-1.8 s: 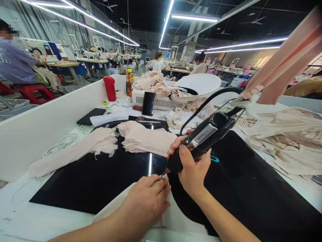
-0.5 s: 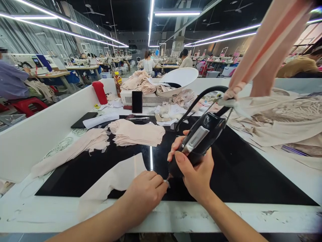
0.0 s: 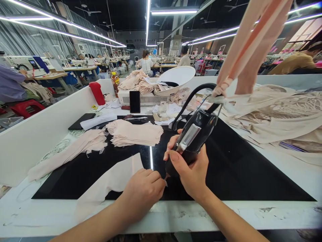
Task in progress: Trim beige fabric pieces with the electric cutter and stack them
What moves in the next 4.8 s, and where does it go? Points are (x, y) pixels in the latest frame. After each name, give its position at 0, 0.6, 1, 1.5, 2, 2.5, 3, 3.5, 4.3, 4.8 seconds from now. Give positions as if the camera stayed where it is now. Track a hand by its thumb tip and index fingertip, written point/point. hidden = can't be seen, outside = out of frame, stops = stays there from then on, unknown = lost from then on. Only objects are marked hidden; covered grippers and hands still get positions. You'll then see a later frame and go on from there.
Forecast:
black electric cutter: (192, 140) (194, 138) (193, 139) (195, 139) (199, 139) (194, 140) (196, 145) (200, 145) (202, 146) (203, 147)
left hand: (164, 182)/(162, 190) (163, 183)/(161, 189) (162, 182)/(160, 190) (162, 182)/(159, 191) (161, 184)/(162, 188) (162, 185)/(162, 189) (161, 185)/(161, 188) (155, 184)/(155, 186) (148, 182)/(153, 183) (149, 181)/(153, 182)
right hand: (166, 149)/(179, 141) (168, 148)/(180, 140) (167, 149)/(180, 141) (168, 148)/(181, 139) (173, 148)/(185, 139) (171, 148)/(182, 139) (172, 152)/(183, 142) (175, 154)/(186, 138) stops

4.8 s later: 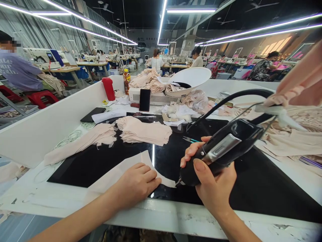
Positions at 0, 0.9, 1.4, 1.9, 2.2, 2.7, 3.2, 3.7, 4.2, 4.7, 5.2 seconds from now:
black electric cutter: (221, 151) (221, 144) (202, 138) (213, 142) (211, 143) (208, 148) (218, 151) (215, 141) (210, 132) (203, 134) (189, 136)
beige fabric piece: (123, 173) (124, 173) (123, 174) (123, 173) (123, 173) (123, 174) (123, 174) (134, 172) (139, 194) (138, 191) (136, 194)
left hand: (156, 179)/(159, 181) (164, 188)/(164, 186) (165, 189)/(166, 186) (164, 190)/(166, 186) (164, 191)/(166, 187) (165, 191)/(164, 189) (163, 190)/(165, 188) (150, 176)/(154, 177) (149, 177)/(153, 181) (159, 187)/(165, 172) (156, 188)/(158, 172)
right hand: (192, 156)/(203, 142) (193, 148)/(204, 137) (177, 144)/(189, 133) (184, 146)/(197, 134) (185, 147)/(196, 136) (182, 153)/(192, 140) (191, 154)/(202, 141) (188, 145)/(200, 137) (188, 134)/(198, 132) (180, 137)/(189, 134) (167, 139)/(177, 134)

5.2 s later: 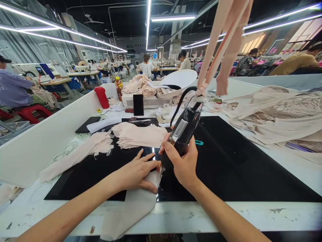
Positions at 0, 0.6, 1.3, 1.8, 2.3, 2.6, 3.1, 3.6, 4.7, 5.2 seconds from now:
black electric cutter: (181, 136) (173, 137) (187, 134) (187, 136) (183, 140) (180, 143) (180, 143) (179, 145) (188, 140) (198, 143)
beige fabric piece: (138, 200) (138, 201) (137, 200) (137, 200) (136, 201) (136, 202) (136, 202) (136, 201) (135, 192) (142, 195)
left hand: (158, 191)/(158, 175) (156, 189)/(162, 173) (155, 194)/(159, 177) (155, 193)/(159, 177) (154, 192)/(162, 174) (153, 189)/(165, 171) (153, 192)/(164, 173) (152, 194)/(168, 169) (145, 191)/(151, 182) (153, 176)/(154, 170)
right hand: (162, 141)/(170, 135) (153, 144)/(163, 135) (167, 140)/(175, 133) (165, 143)/(174, 134) (162, 147)/(170, 138) (159, 152)/(165, 142) (158, 152)/(166, 142) (157, 154)/(164, 142) (169, 146)/(176, 135) (177, 149)/(184, 137)

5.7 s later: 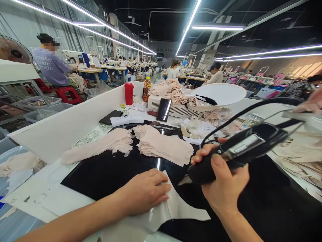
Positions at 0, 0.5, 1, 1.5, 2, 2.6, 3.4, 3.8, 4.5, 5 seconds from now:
black electric cutter: (235, 152) (214, 145) (222, 151) (217, 150) (224, 156) (252, 170) (271, 192) (268, 185) (251, 179) (245, 176)
beige fabric piece: (153, 211) (155, 213) (154, 212) (153, 214) (153, 212) (152, 210) (144, 193) stops
left hand: (169, 197)/(172, 190) (170, 198)/(172, 191) (168, 197)/(172, 191) (167, 197)/(171, 192) (167, 200)/(172, 194) (170, 196)/(174, 193) (175, 219)/(180, 209) (173, 221)/(180, 210) (173, 224)/(180, 208) (174, 224)/(182, 209)
right hand: (208, 151)/(220, 143) (189, 144)/(200, 137) (196, 149)/(207, 142) (194, 150)/(205, 146) (199, 157)/(211, 150) (228, 171)/(240, 160) (236, 191)/(257, 177) (236, 185)/(255, 174) (225, 181)/(242, 170) (217, 175)/(236, 169)

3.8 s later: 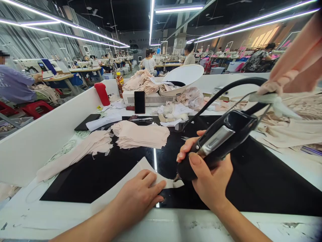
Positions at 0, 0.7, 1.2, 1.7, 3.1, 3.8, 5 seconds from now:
black electric cutter: (217, 144) (204, 144) (198, 142) (191, 139) (178, 134) (186, 132) (197, 127)
beige fabric piece: (131, 183) (130, 183) (130, 183) (128, 184) (128, 182) (128, 181) (139, 132)
left hand: (160, 197)/(164, 186) (161, 199)/(165, 185) (161, 199)/(166, 185) (162, 201)/(167, 184) (162, 197)/(168, 183) (158, 193)/(165, 181) (126, 114)/(128, 110)
right hand: (185, 150)/(198, 138) (178, 150)/(191, 138) (174, 148)/(187, 138) (170, 146)/(182, 136) (160, 138)/(171, 131) (166, 135)/(177, 131) (156, 130)/(154, 130)

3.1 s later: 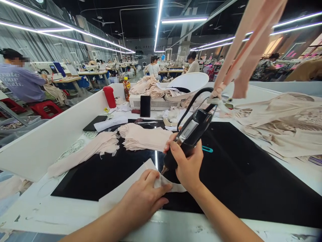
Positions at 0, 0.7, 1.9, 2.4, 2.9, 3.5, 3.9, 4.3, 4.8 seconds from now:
black electric cutter: (189, 137) (197, 136) (207, 131) stops
beige fabric piece: (135, 183) (135, 182) (145, 135) (150, 139) (147, 140) stops
beige fabric piece: hidden hidden hidden (87, 155) (98, 149) (101, 156) (136, 181) (135, 185) (129, 189)
left hand: (166, 200)/(173, 186) (163, 196)/(170, 184) (133, 117)/(135, 113) (133, 127)/(130, 125) (102, 143)/(99, 140) (113, 149)/(117, 152) (138, 175)/(137, 180) (135, 164)/(139, 181) (138, 161)/(130, 174)
right hand: (168, 141)/(179, 135) (174, 138)/(184, 135) (162, 133)/(160, 133) (164, 135)/(163, 131) (159, 145)/(157, 143) (131, 167)/(128, 170) (139, 167)/(140, 170) (146, 167)/(142, 170) unknown

